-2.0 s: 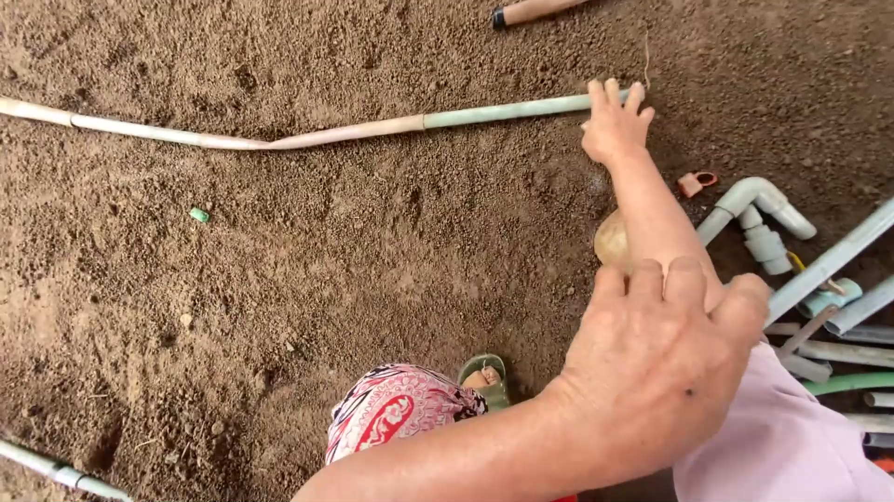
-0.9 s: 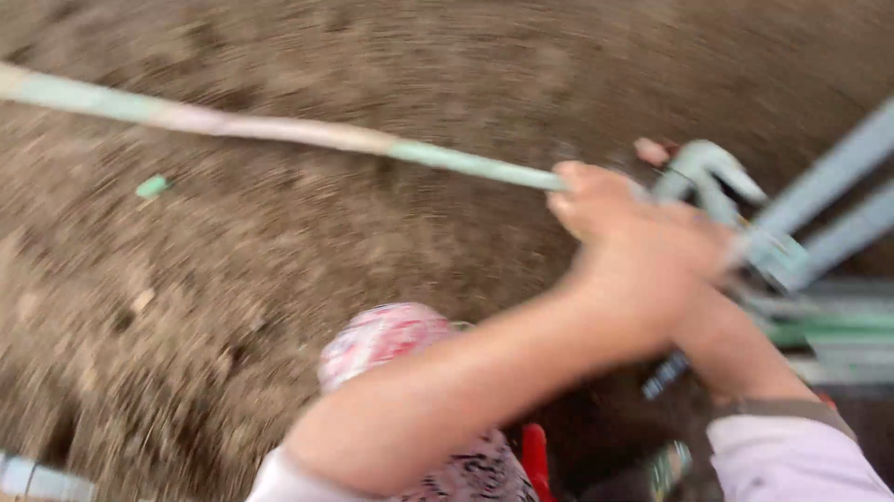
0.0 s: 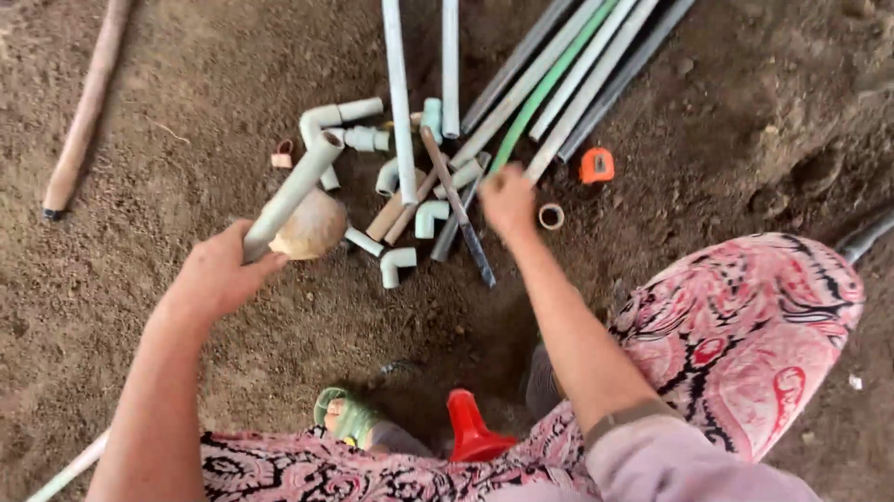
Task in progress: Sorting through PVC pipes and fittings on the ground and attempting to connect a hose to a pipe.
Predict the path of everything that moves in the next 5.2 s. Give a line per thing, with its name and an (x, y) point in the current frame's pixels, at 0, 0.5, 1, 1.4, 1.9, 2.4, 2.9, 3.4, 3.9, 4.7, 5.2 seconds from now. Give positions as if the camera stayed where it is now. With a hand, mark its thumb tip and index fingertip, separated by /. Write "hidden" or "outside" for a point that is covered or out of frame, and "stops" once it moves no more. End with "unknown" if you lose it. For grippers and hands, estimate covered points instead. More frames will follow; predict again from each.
long bent pale hose: (70, 470) (60, 469) (49, 465) (40, 461) (35, 448) (29, 447) (26, 442) (63, 425) (31, 429) (21, 422) (40, 414)
grey-green pipe with green tip: (279, 209) (277, 199) (267, 196) (267, 196) (276, 202) (277, 209) (268, 196) (227, 176) (241, 194) (244, 214) (254, 218)
saw blade with black handle: (458, 206) (443, 181) (358, 287) stops
short grey PVC pipe: (464, 176) (464, 176) (464, 176) (464, 176) (453, 173) (402, 158) (379, 128) (325, 142) stops
long blue-grey PVC pipe: (398, 95) (398, 95) (398, 95) (398, 95) (398, 95) (398, 95) (379, 80) (302, 89) stops
long pale blue PVC pipe: (451, 67) (451, 67) (451, 67) (451, 67) (451, 67) (451, 67) (451, 67) (451, 67) (451, 67) (431, 72) (432, 67)
left hand: (283, 260)/(267, 249) (280, 247)/(263, 231) (270, 244)/(259, 234) (269, 244)/(261, 234) (280, 246)/(264, 220) (281, 250)/(268, 226) (267, 240)/(258, 222) (226, 218)/(210, 208) (242, 230)/(233, 220) (238, 253)/(241, 256) (250, 259)/(249, 242)
right hand: (488, 182)/(492, 188) (460, 244)/(463, 236) (393, 270)/(398, 285) (488, 184)/(487, 182) (468, 161)/(478, 161) (393, 165)/(417, 158) (379, 177)/(401, 142) (388, 179)/(394, 160) (363, 193)/(364, 187) (437, 117)/(448, 99) (450, 128)/(460, 125)

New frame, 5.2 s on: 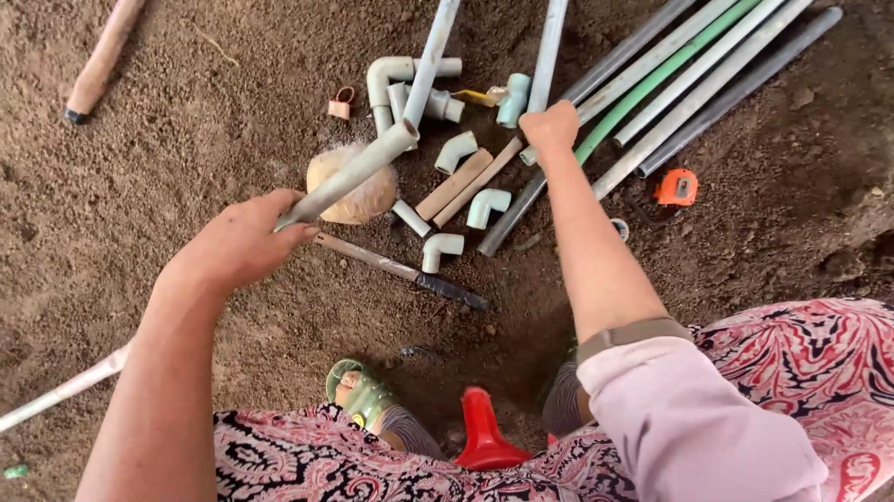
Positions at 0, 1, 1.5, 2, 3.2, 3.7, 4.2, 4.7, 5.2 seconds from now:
long bent pale hose: (70, 388) (63, 409) (6, 461) outside outside outside outside (36, 428) (74, 396)
grey-green pipe with green tip: (324, 195) (327, 186) (315, 191) (376, 207) (349, 243) (245, 320) (257, 270) (327, 189) (332, 191)
long pale blue PVC pipe: (546, 56) (461, 138) stops
short brown pipe: (478, 183) (495, 167) (488, 109) (579, 153) (553, 149) (559, 200) (495, 176) (476, 189) (559, 199)
left hand: (315, 242)/(311, 218) (312, 246)/(302, 217) (316, 230)/(297, 225) (376, 219)/(378, 210) (365, 248)/(357, 236) (373, 271)/(360, 271) (347, 232)/(350, 213) (335, 203)/(319, 200) (336, 204)/(318, 209)
right hand: (531, 121)/(542, 121) (450, 211)/(455, 214) (466, 102)/(451, 71) (494, 195)/(468, 167) (467, 198)/(422, 168) (463, 240)/(427, 212) (438, 209)/(414, 167) (440, 183)/(475, 164) (547, 160)/(560, 158)

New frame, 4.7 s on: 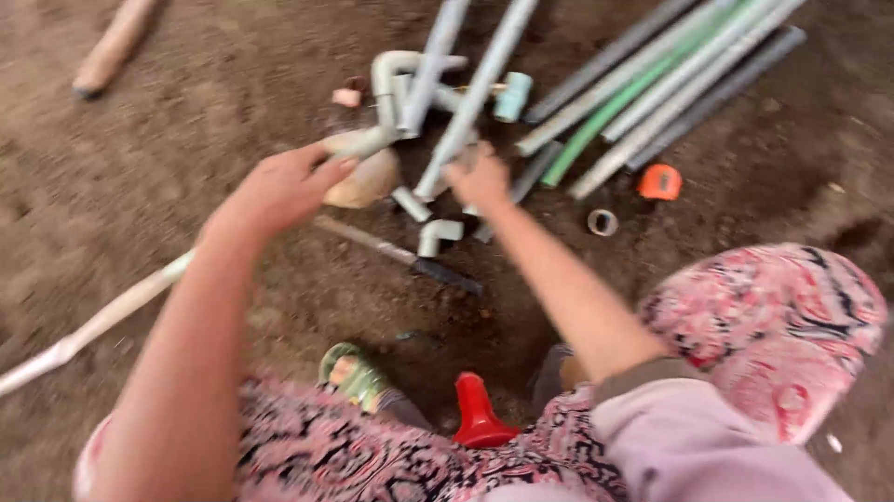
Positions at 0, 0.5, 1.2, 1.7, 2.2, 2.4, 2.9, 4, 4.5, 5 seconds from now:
long bent pale hose: (63, 350) (99, 324) (113, 318) (113, 321) outside outside outside outside outside outside
grey-green pipe with green tip: (342, 149) (346, 154) (346, 157) (347, 157) (271, 200) (254, 220) (244, 255) (262, 279) (257, 290) (257, 290)
short brown pipe: (475, 174) (552, 187) (561, 180) (567, 181) (467, 98) (465, 151) (480, 181) (536, 221) (538, 242) (530, 235)
left hand: (351, 159)/(333, 163) (351, 163)/(330, 174) (349, 167)/(332, 174) (345, 168)/(338, 167) (345, 158)/(347, 159) (350, 175)/(350, 170) (374, 207)/(370, 189) (401, 239)/(385, 223) (391, 255)/(386, 245) (386, 254)/(379, 244)
right hand: (442, 164)/(474, 149) (541, 149)/(554, 148) (554, 144)/(572, 137) (564, 144)/(577, 144) (391, 69)/(399, 41) (408, 150)/(394, 141) (418, 192)/(402, 172) (433, 244)/(393, 205) (428, 269)/(420, 234) (435, 263)/(403, 227)

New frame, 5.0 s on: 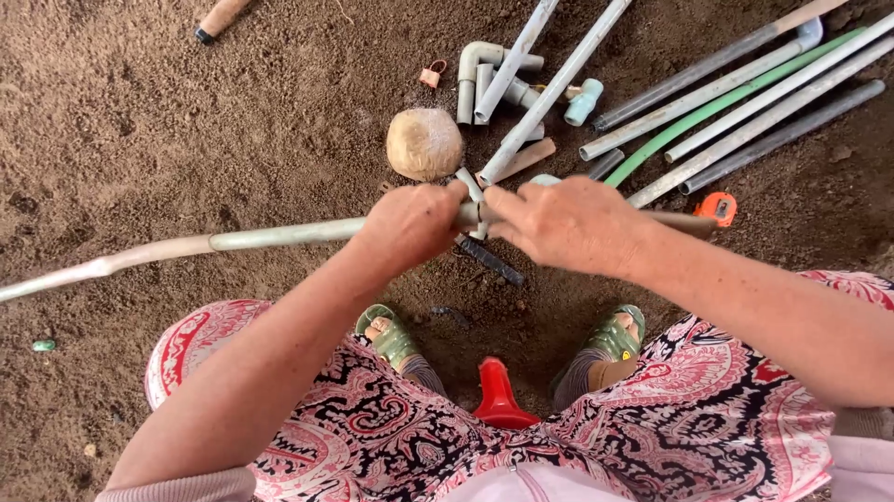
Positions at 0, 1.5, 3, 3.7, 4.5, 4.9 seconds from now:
long bent pale hose: (91, 269) (91, 268) outside outside (103, 261) (124, 254)
grey-green pipe with green tip: (335, 230) (345, 228) (339, 190) (406, 121) (614, 28) (650, 70)
short brown pipe: (601, 219) (606, 205) (554, 165) (561, 167) (862, 15) (773, 131)
left hand: (454, 221)/(448, 212) (471, 221)/(460, 210) (454, 152)/(450, 158) (393, 174)/(371, 80) (404, 137)/(383, 137) (443, 139)/(420, 146)
right hand: (503, 232)/(479, 194) (508, 219)/(491, 206) (492, 174)/(475, 144) (507, 68)/(503, 83) outside (643, 109)/(657, 27)

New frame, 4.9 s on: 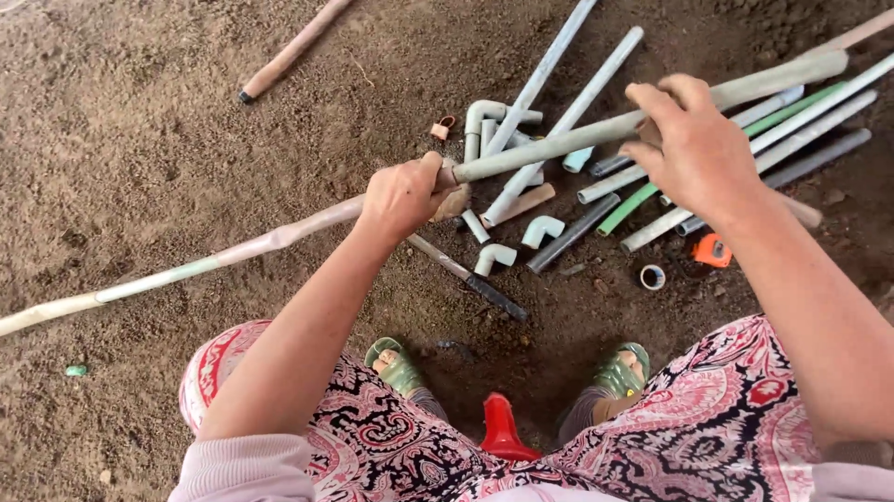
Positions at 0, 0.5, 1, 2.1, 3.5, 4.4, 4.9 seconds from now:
long bent pale hose: (175, 275) (176, 297) (207, 279) (159, 301) (175, 306) (169, 305) (236, 268)
grey-green pipe with green tip: (629, 125) (658, 106) (672, 152) (612, 173) stops
short brown pipe: (733, 174) (801, 114) (779, 163) (564, 186) (572, 167) (543, 225) hidden
left hand: (454, 180)/(433, 186) (434, 206)/(430, 214) (417, 194)/(405, 196) (454, 201)/(448, 179) (496, 204)/(497, 203) (508, 190)/(499, 187) (461, 201)/(449, 173)
right hand: (625, 156)/(632, 92) (738, 71)/(717, 64) (724, 152)/(697, 146) (501, 187)/(482, 148) (534, 186)/(552, 179) (501, 193)/(498, 193) unknown

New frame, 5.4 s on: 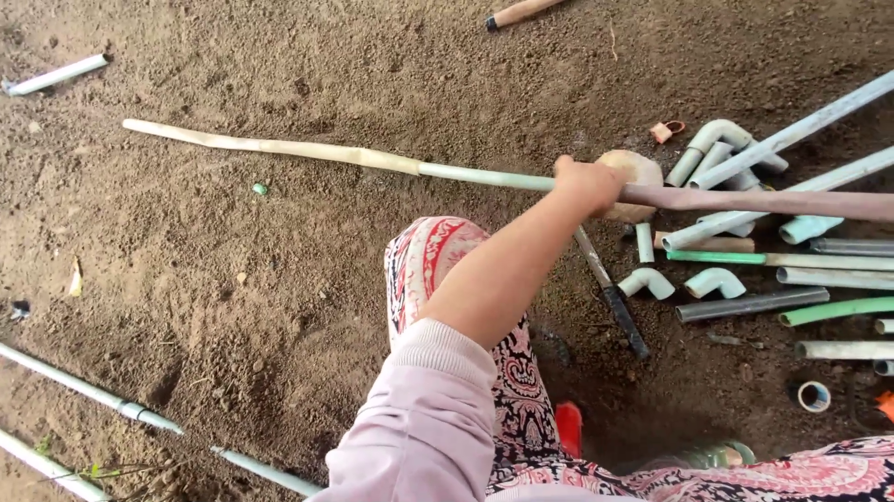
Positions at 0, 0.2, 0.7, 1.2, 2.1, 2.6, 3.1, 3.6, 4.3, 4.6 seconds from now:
long bent pale hose: (447, 172) (437, 161) (489, 177) (479, 162) (503, 148) (562, 144) (490, 149) (414, 152) (409, 114) (412, 96)
short brown pipe: hidden hidden (771, 278) (832, 287) outside stops
red plastic stool: (568, 428) (568, 428) (568, 428) (568, 428) (568, 428) (568, 428) (568, 428) (568, 428) (575, 433) (583, 444)
left hand: (607, 191)/(614, 190) (550, 181)/(545, 181) (626, 223)/(629, 197) (645, 190)/(637, 173) (659, 229)/(661, 211) (651, 217)/(662, 205) (667, 201)/(659, 196) (605, 179)/(594, 173) (573, 199)/(585, 196) (588, 172)/(591, 181)
right hand: (863, 133)/(846, 126) (802, 188)/(787, 176) (770, 187)/(760, 189) (890, 221)/outside unknown

